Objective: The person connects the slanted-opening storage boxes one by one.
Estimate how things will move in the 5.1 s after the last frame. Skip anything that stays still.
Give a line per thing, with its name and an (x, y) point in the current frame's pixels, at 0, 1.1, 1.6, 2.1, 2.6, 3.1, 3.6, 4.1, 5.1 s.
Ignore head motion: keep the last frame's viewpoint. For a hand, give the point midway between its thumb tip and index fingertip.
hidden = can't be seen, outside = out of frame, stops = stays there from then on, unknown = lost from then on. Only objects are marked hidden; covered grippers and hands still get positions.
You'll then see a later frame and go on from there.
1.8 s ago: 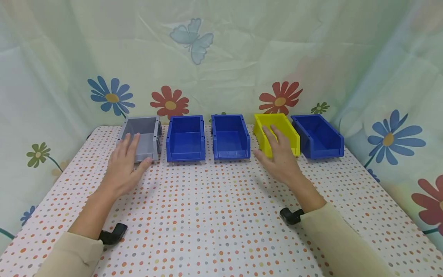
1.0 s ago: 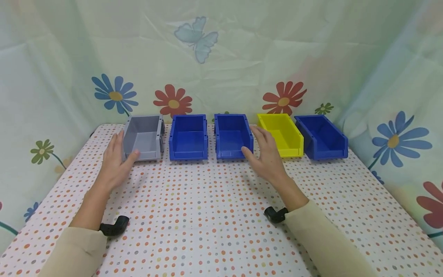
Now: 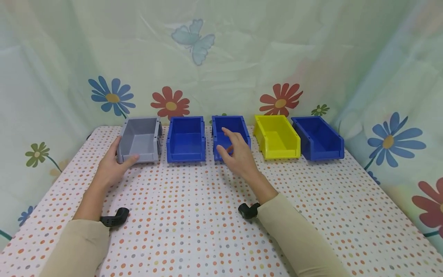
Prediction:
blue storage bin: (186, 139) (186, 139) (185, 139) (183, 135) (180, 130) (178, 129) (177, 128) (176, 128) (174, 127)
right hand: (229, 137) (209, 138) (209, 139) (209, 137) (207, 134) (206, 133) (205, 131) (204, 128) (196, 122)

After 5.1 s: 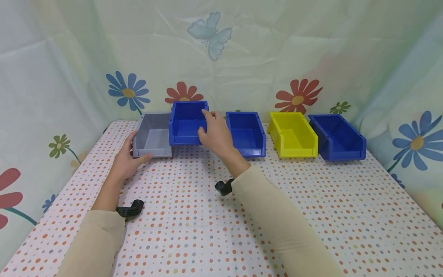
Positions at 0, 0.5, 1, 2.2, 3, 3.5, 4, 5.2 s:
blue storage bin: (188, 123) (189, 123) (190, 123) (190, 124) (191, 127) (192, 129) (193, 130) (199, 133)
right hand: (211, 119) (184, 120) (179, 129) (178, 131) (178, 134) (179, 137) (181, 139) (187, 141)

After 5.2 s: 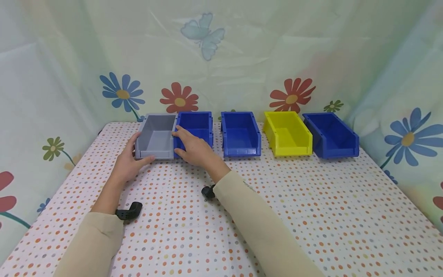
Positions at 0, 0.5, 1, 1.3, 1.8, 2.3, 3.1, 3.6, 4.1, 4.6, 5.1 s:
right hand: (182, 142) (184, 142) (183, 142) (183, 142) (184, 138) (189, 136) (212, 136) (223, 133) (239, 130) (252, 129) (260, 132)

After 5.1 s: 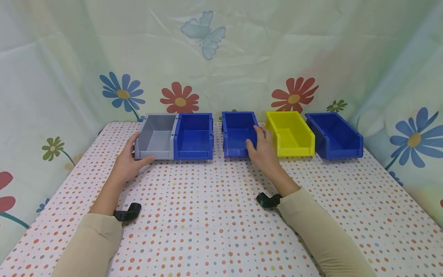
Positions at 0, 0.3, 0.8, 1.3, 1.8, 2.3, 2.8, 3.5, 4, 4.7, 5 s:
blue storage bin: (242, 134) (241, 134) (242, 134) (243, 130) (241, 124) stops
right hand: (261, 132) (268, 132) (269, 133) (270, 130) (270, 127) (270, 126) (268, 125) (265, 122) (243, 123) (229, 130) (228, 130)

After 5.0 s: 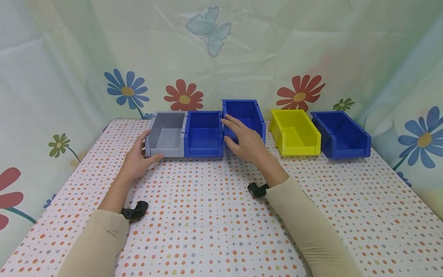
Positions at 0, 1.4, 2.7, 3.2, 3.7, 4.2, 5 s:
blue storage bin: (243, 124) (242, 131) stops
right hand: (232, 129) (231, 136) (235, 130) (252, 121) (268, 119) (283, 118) (313, 120)

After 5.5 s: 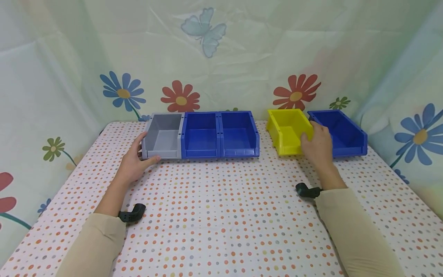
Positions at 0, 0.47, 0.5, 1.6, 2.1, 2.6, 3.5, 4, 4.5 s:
yellow storage bin: (291, 132) (291, 132) (291, 132) (286, 125) (282, 120) stops
right hand: (318, 126) (321, 130) (321, 130) (316, 125) (314, 121) (312, 121) (307, 120) (279, 126) (272, 127)

